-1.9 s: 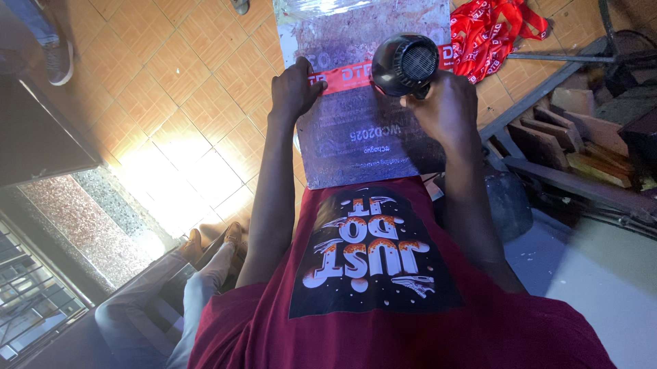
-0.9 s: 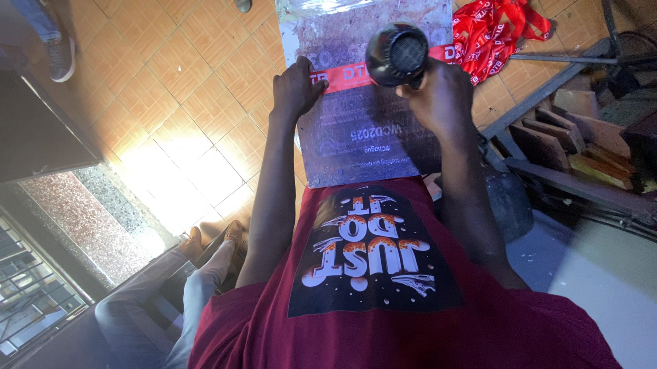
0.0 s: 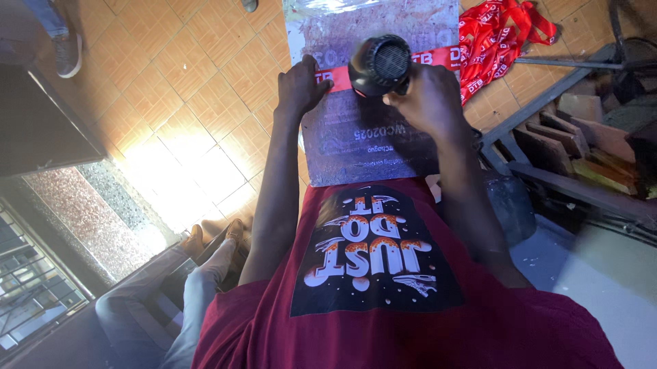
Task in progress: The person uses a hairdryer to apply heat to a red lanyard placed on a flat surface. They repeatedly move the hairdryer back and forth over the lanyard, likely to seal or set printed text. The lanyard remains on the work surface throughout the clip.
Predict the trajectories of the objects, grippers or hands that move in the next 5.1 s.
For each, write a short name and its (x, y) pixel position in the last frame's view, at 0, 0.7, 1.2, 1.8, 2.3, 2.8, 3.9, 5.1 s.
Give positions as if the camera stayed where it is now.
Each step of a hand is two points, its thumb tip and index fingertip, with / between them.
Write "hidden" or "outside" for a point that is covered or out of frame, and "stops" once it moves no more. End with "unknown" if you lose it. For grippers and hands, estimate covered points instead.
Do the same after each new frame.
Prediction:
black hairdryer: (380, 67) (434, 55) (386, 60) (398, 62) (387, 63) (395, 69) (421, 60) (416, 60)
red lanyard with white lettering: (342, 79) (377, 75) (347, 77) (357, 76) (349, 77) (355, 76) (370, 75) (364, 75)
left hand: (331, 82)/(313, 73) (338, 81)/(331, 77) (340, 79)/(325, 70) (341, 85)/(324, 70) (341, 86)/(324, 71) (341, 85)/(324, 70) (340, 87)/(324, 71) (345, 86)/(327, 65)
right hand: (385, 97)/(400, 88) (430, 91)/(446, 80) (389, 90)/(403, 82) (398, 95)/(412, 88) (390, 94)/(406, 86) (398, 104)/(408, 91) (421, 97)/(434, 82) (408, 93)/(421, 85)

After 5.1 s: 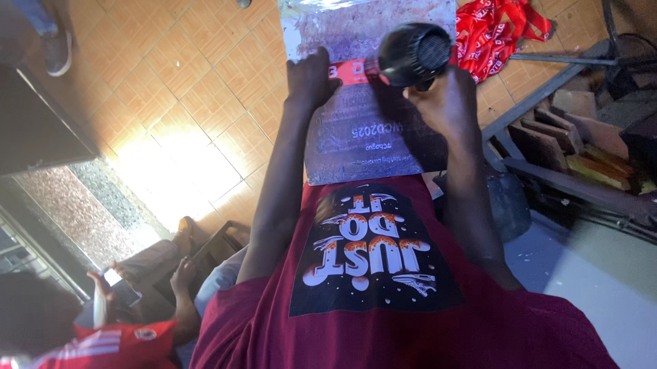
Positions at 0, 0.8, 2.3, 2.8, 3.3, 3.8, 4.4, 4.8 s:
black hairdryer: (414, 55) (428, 54) (391, 63) (420, 63) (392, 59) (422, 76) (419, 55) (423, 64)
red lanyard with white lettering: (360, 71) (368, 71) (351, 72) (370, 69) (350, 73) (373, 70) stops
left hand: (341, 82)/(323, 61) (312, 77)/(303, 76) (340, 78)/(321, 66) (342, 78)/(320, 67) (343, 76)/(321, 66) (344, 79)/(325, 66) (343, 73)/(324, 66) (344, 71)/(326, 60)
right hand: (406, 90)/(419, 81) (419, 90)/(437, 84) (393, 93)/(407, 89) (413, 98)/(430, 94) (393, 90)/(407, 88) (410, 105)/(427, 112) (412, 90)/(425, 86) (419, 98)/(432, 90)

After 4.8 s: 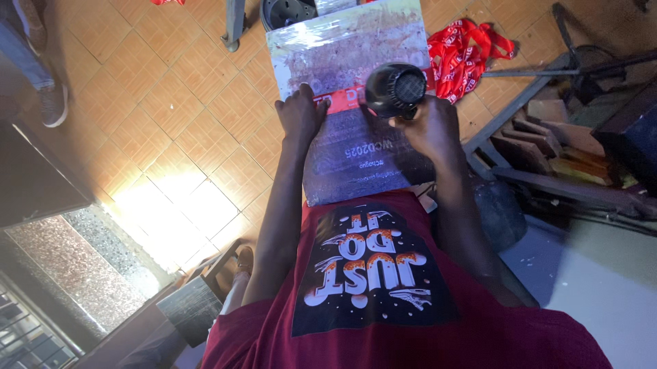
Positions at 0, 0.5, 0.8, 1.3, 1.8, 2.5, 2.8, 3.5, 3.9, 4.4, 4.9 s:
black hairdryer: (395, 91) (409, 82) (403, 89) (387, 80) (377, 91) (409, 87) (407, 81) (403, 80) (408, 77) (386, 80) (379, 92)
red lanyard with white lettering: (353, 98) (357, 98) (352, 98) (350, 100) (340, 104) (354, 100) (353, 101) (351, 101) (354, 100) (346, 103) (341, 104)
left hand: (326, 104)/(309, 97) (333, 107)/(329, 102) (298, 109)/(294, 103) (330, 105)/(317, 94) (331, 108)/(319, 96) (330, 109)/(318, 96) (332, 115)/(320, 97) stops
right hand: (396, 121)/(406, 113) (409, 113)/(418, 109) (401, 119)/(411, 112) (391, 110)/(404, 104) (382, 118)/(396, 113) (402, 119)/(414, 116) (402, 111)/(412, 104) (399, 113)/(414, 106) (410, 109)/(420, 101) (391, 110)/(404, 105) (388, 121)/(401, 113)

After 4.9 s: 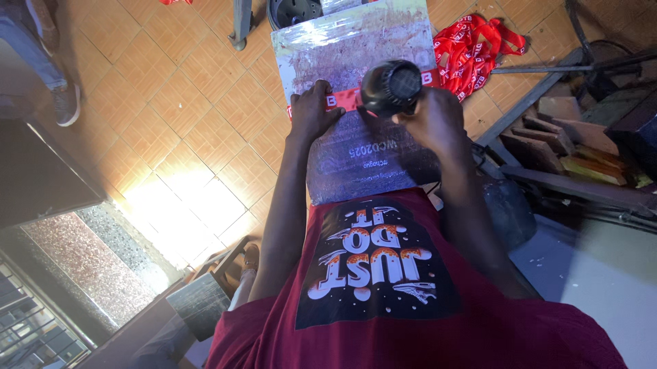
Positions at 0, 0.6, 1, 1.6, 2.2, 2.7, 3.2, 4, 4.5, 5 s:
black hairdryer: (390, 88) (420, 75) (409, 71) (420, 77) (405, 86) (390, 85) (376, 84) (408, 85) (378, 86) (409, 84)
red lanyard with white lettering: (351, 99) (364, 98) (366, 96) (360, 100) (361, 101) (354, 103) (342, 104) (363, 100) (343, 102) (363, 100)
left hand: (342, 113)/(329, 92) (342, 115)/(330, 94) (351, 107)/(343, 92) (314, 110)/(309, 100) (340, 111)/(328, 94) (342, 112)/(329, 94) (341, 114)/(329, 95) (345, 117)/(329, 94) (346, 116)/(331, 92) (340, 116)/(332, 97)
right hand: (399, 118)/(411, 109) (413, 109)/(424, 106) (408, 103)/(419, 99) (415, 112)/(421, 105) (406, 118)/(420, 108) (396, 115)/(412, 109) (383, 113)/(397, 107) (408, 118)/(421, 110) (385, 116)/(399, 108) (409, 115)/(425, 111)

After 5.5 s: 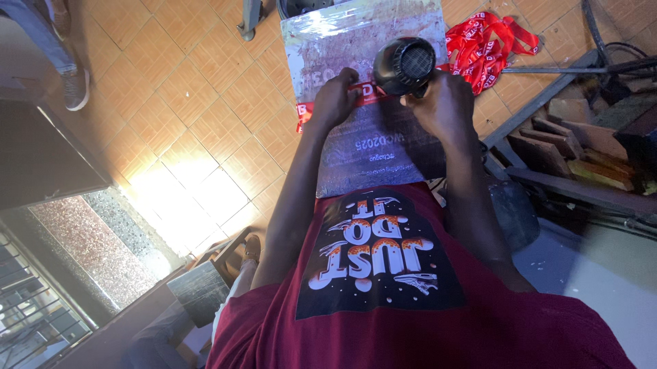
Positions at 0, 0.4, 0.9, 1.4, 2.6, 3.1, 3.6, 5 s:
black hairdryer: (403, 67) (424, 72) (400, 79) (411, 81) (386, 75) (420, 74) (396, 76) (404, 78)
red lanyard with white lettering: (369, 92) (370, 92) (361, 93) (369, 92) (351, 96) (372, 92) (362, 95) (363, 96)
left hand: (358, 91)/(357, 79) (315, 99)/(313, 94) (348, 101)/(342, 84) (344, 93)/(340, 84) (344, 96)/(338, 85) (345, 99)/(339, 85) (363, 96)/(358, 78) (341, 104)/(327, 92)
right hand: (409, 98)/(423, 92) (426, 101)/(440, 100) (405, 108)/(420, 103) (412, 110)/(427, 104) (392, 104)/(404, 99) (420, 105)/(435, 101) (404, 104)/(414, 98) (408, 108)/(423, 102)

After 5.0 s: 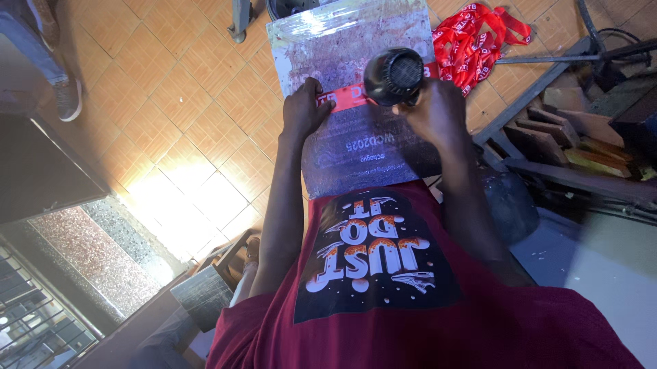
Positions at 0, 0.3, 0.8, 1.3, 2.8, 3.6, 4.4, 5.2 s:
black hairdryer: (393, 77) (372, 84) (410, 75) (366, 82) (422, 68) (372, 76) (362, 82) (374, 73)
red lanyard with white lettering: (354, 95) (338, 98) (361, 92) (335, 98) (365, 94) (342, 97) (332, 100) (341, 98)
left hand: (332, 104)/(318, 93) (333, 107)/(318, 92) (333, 108)/(318, 92) (335, 110)/(319, 92) (335, 102)/(335, 94) (332, 102)/(318, 93) stops
right hand: (399, 106)/(413, 100) (381, 109)/(395, 104) (412, 106)/(430, 104) (377, 108)/(391, 104) (424, 100)/(440, 98) (382, 105)/(396, 98) (374, 109)/(389, 103) (381, 102)/(389, 92)

